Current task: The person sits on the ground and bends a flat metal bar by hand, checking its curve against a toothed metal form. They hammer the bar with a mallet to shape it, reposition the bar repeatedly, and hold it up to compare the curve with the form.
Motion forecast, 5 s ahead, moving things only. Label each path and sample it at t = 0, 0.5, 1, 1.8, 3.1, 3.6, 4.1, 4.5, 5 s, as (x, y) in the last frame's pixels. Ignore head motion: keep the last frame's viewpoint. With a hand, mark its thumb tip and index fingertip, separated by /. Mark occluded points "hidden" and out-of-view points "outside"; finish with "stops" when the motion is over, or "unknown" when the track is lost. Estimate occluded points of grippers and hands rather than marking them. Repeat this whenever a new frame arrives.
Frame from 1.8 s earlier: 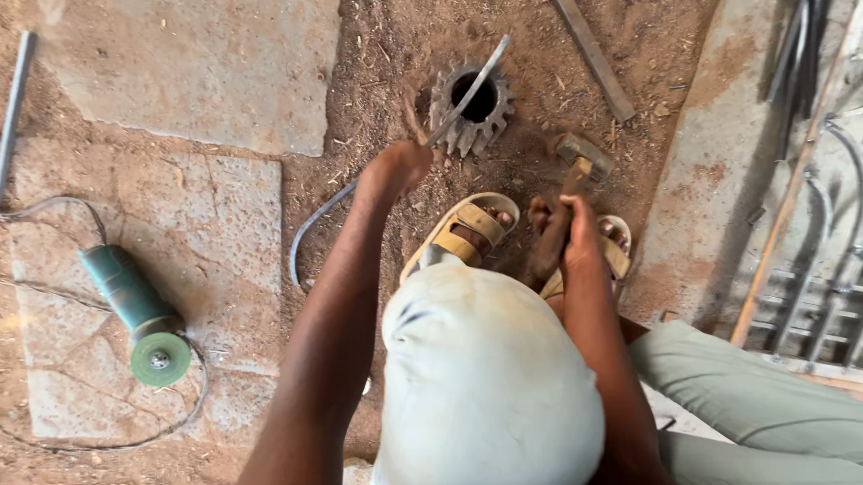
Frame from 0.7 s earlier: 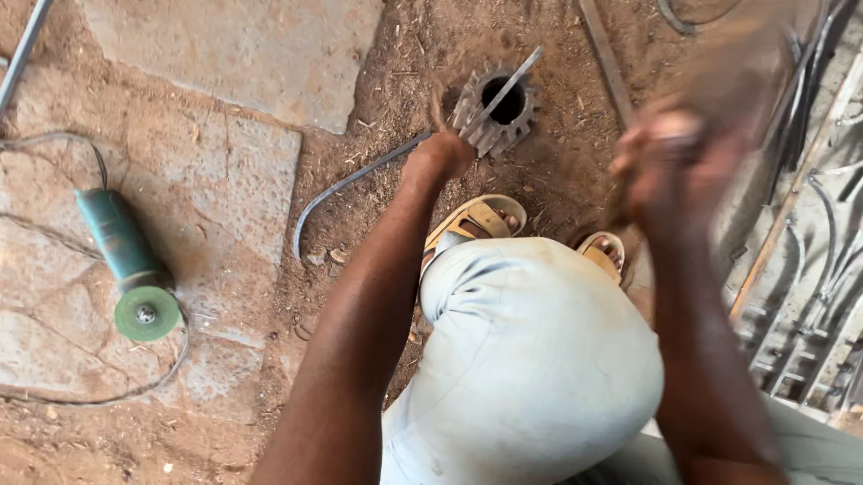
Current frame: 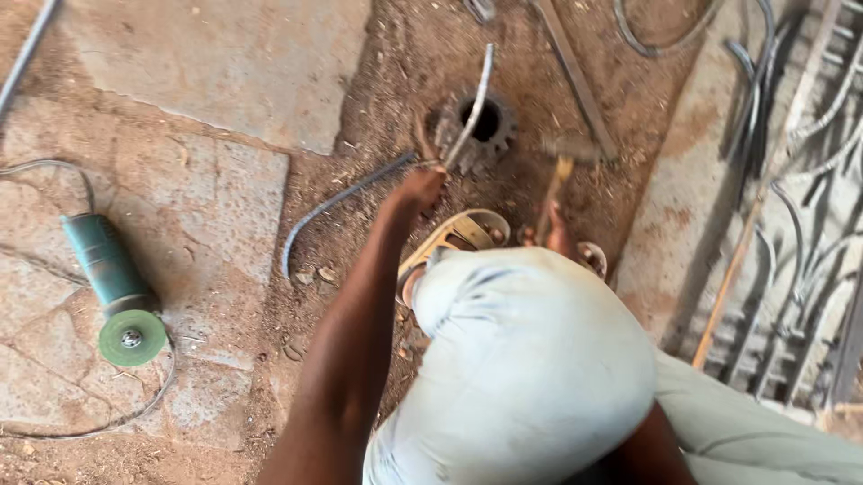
curved flat metal bar: (477, 110) (418, 101) (338, 202) (342, 207) (350, 203) stops
wooden-handled hammer: (560, 178) (539, 188) stops
left hand: (447, 163)/(447, 191) (440, 193)/(441, 185) (297, 271)/(282, 262) (301, 276)/(295, 277) (308, 261)/(291, 252) (308, 240)/(303, 234) (277, 280)/(264, 271) (308, 282)/(295, 281) (309, 279)/(303, 280)
right hand: (555, 212)/(541, 220) (422, 140)/(424, 133) (362, 190)/(352, 193) (357, 196)/(352, 194) (384, 187)/(378, 169) (418, 159)/(417, 161) (422, 162)/(415, 156) (437, 158)/(426, 152) (438, 149)/(432, 147)

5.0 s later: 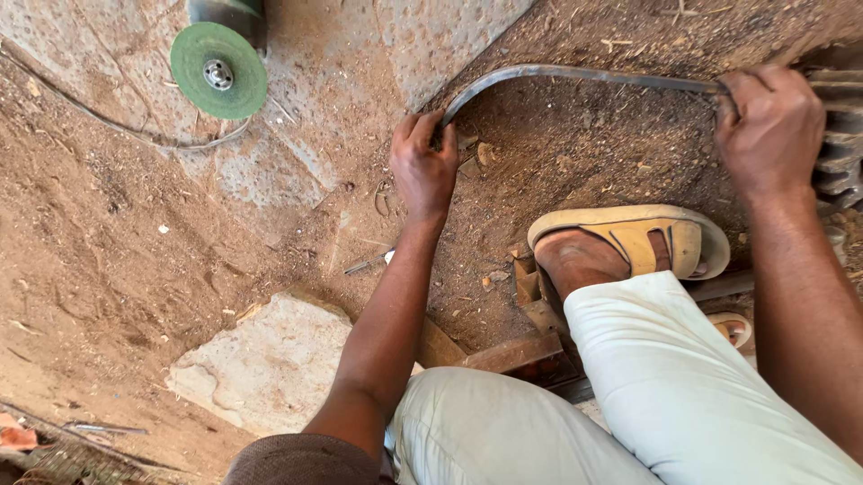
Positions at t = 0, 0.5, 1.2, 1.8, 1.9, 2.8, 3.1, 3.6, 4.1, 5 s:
curved flat metal bar: (580, 73) (578, 74) (582, 75) (583, 75) (582, 76) (565, 71) (572, 61) (783, 9) outside outside
left hand: (449, 123)/(441, 118) (453, 124)/(443, 116) (461, 127)/(452, 120) (458, 125)/(448, 117) (457, 126)/(446, 117) (453, 116)/(436, 100) (441, 75)/(441, 65) (709, 84)/(708, 106) (810, 44)/(844, 103) outside
right hand: (740, 92)/(735, 81) (729, 103)/(733, 84) (734, 95)/(743, 85) (727, 100)/(736, 85) (726, 101)/(735, 84) (663, 104)/(670, 73) (665, 86)/(665, 79) (740, 78)/(722, 75) outside/(821, 29) outside

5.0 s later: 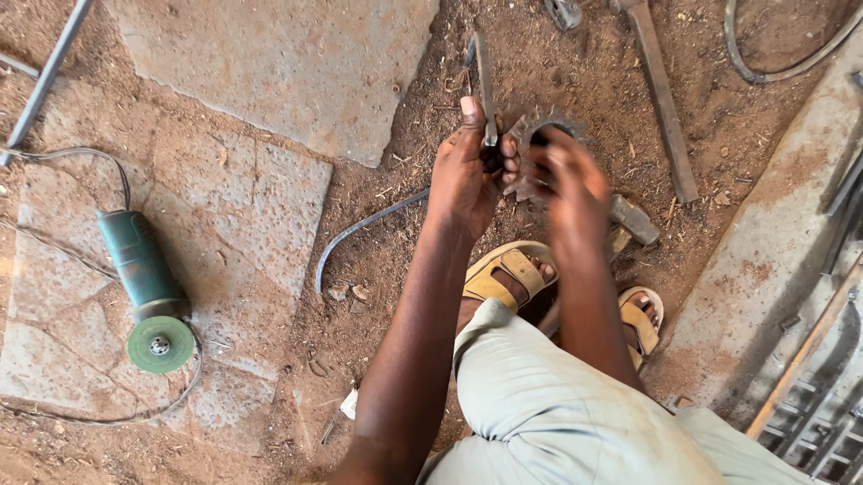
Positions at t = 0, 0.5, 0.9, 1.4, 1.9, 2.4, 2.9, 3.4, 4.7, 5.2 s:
curved flat metal bar: (485, 88) (460, 144) (506, 92) (559, 127) (556, 130) (530, 153) (498, 159) (513, 182) (500, 178) (483, 186)
wooden-handled hammer: (623, 236) (608, 241) (620, 246) (611, 228) (651, 177) (854, 192) (608, 160) (597, 167) (620, 163) (592, 152)
left hand: (470, 109)/(506, 124) (459, 187)/(477, 186) (485, 212)/(496, 209) (531, 182)/(519, 195) (525, 182)/(527, 209) (497, 217)/(493, 245) (469, 219)/(467, 238) (485, 234)/(478, 257) (465, 237)/(458, 254) (451, 239)/(441, 261)
right hand: (558, 163)/(553, 145) (585, 257)/(587, 266) (604, 253)/(598, 257) (603, 266)/(590, 273) (616, 217)/(606, 210) (786, 265)/(753, 224) (613, 211)/(601, 212) (591, 193)/(595, 200) (615, 188)/(605, 197) (587, 178)/(603, 183)

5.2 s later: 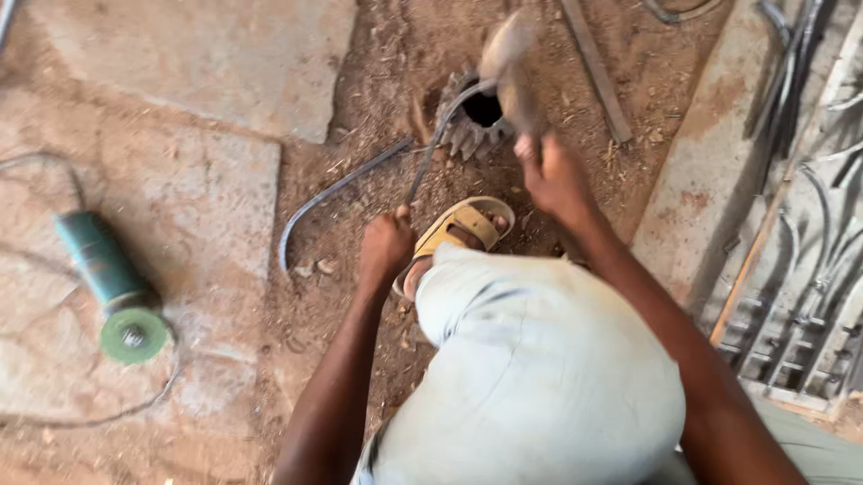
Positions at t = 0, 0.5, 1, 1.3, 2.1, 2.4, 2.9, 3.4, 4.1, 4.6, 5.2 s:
curved flat metal bar: (429, 151) (429, 140) (442, 137) (460, 130) (481, 115) (484, 117) (483, 129) (481, 141) (475, 147) (481, 131) (471, 122)
wooden-handled hammer: (518, 101) (571, 67) (553, 189) (565, 188) (561, 182) (686, 100) (646, 73) (559, 67) (509, 95) (558, 187) (554, 188)
left hand: (404, 205)/(399, 229) (399, 211)/(395, 232) (418, 213)/(412, 229) (432, 197)/(421, 215) (448, 181)/(439, 198) (445, 193)/(438, 211) (437, 201)/(429, 218) (436, 216)/(423, 234) (429, 215)/(420, 235) (461, 172)/(468, 197) (458, 173)/(468, 193)
right hand: (515, 125)/(535, 131) (554, 104)/(562, 86) (544, 198)/(535, 213) (562, 200)/(548, 220) (559, 205)/(551, 224) (616, 168)/(600, 148) (631, 118)/(616, 101) (558, 111)/(552, 120) (511, 120)/(514, 135) (548, 198)/(544, 219) (543, 204)/(541, 220)

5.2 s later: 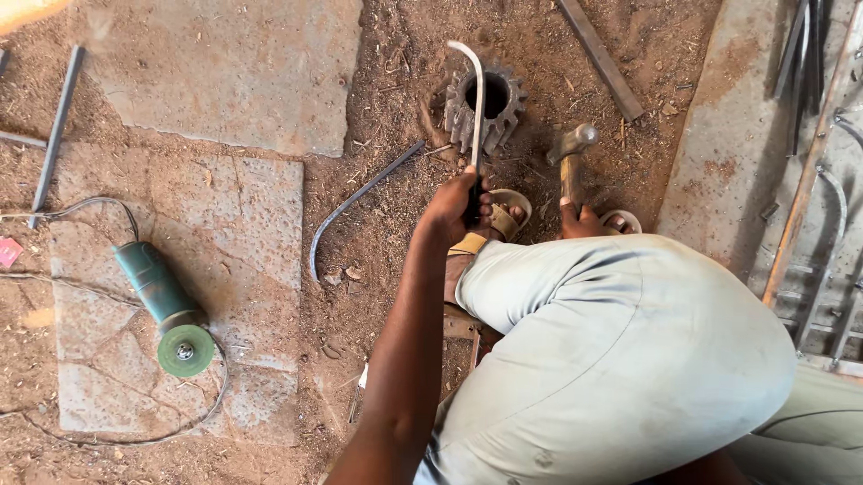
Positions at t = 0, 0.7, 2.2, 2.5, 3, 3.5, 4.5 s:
curved flat metal bar: (479, 119) (470, 112) (462, 128) (461, 128) (498, 138) (507, 110) (486, 96)
wooden-handled hammer: (570, 175) (569, 179) (564, 46) (540, 90) (571, 174) (566, 175) (615, 49)
left hand: (471, 169)/(483, 187) (470, 145)/(481, 160) (447, 188)/(450, 209) (450, 185)/(453, 208) (494, 154)/(505, 166) (504, 151)/(505, 163) (474, 177)/(470, 178)
right hand: (561, 191)/(561, 209) (559, 197)/(561, 215) (564, 74)/(556, 93) (545, 117)/(540, 133) (568, 183)/(560, 206) (562, 191)/(557, 212) (628, 65)/(600, 77)

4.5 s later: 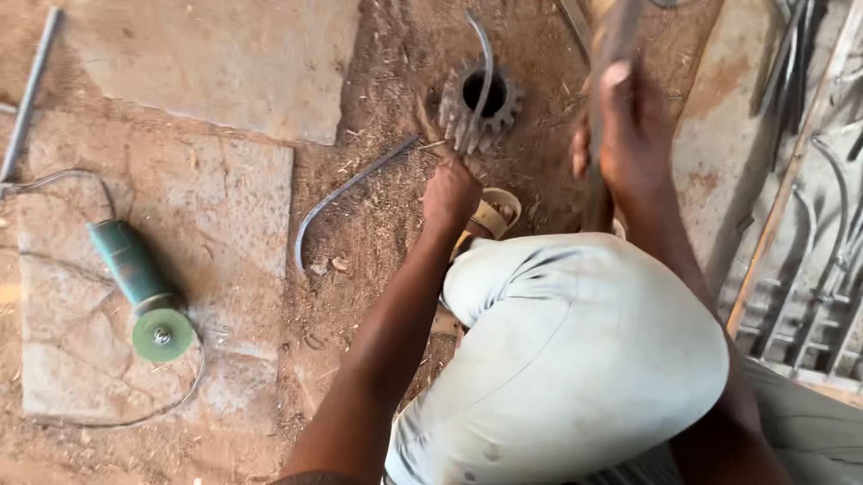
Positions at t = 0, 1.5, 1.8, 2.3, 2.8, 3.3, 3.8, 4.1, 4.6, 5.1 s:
curved flat metal bar: (483, 94) (483, 106) (475, 110) (496, 115) (492, 98) (502, 63) (506, 49) (500, 31) (503, 29) (505, 50)
wooden-handled hammer: (614, 61) (552, 183) stops
left hand: (465, 175)/(462, 176) (475, 154)/(487, 169) (466, 153)/(476, 168) (485, 115)/(507, 126) (473, 86)/(499, 110) (511, 103)/(507, 119) (502, 73)/(508, 102) (497, 51)/(508, 74) (486, 27)/(515, 65) (500, 65)/(511, 85)
right hand: (626, 78)/(597, 86) (555, 201)/(548, 219) (554, 200)/(547, 219) (553, 210)/(548, 228) (550, 210)/(545, 230) (547, 209)/(543, 228) stops

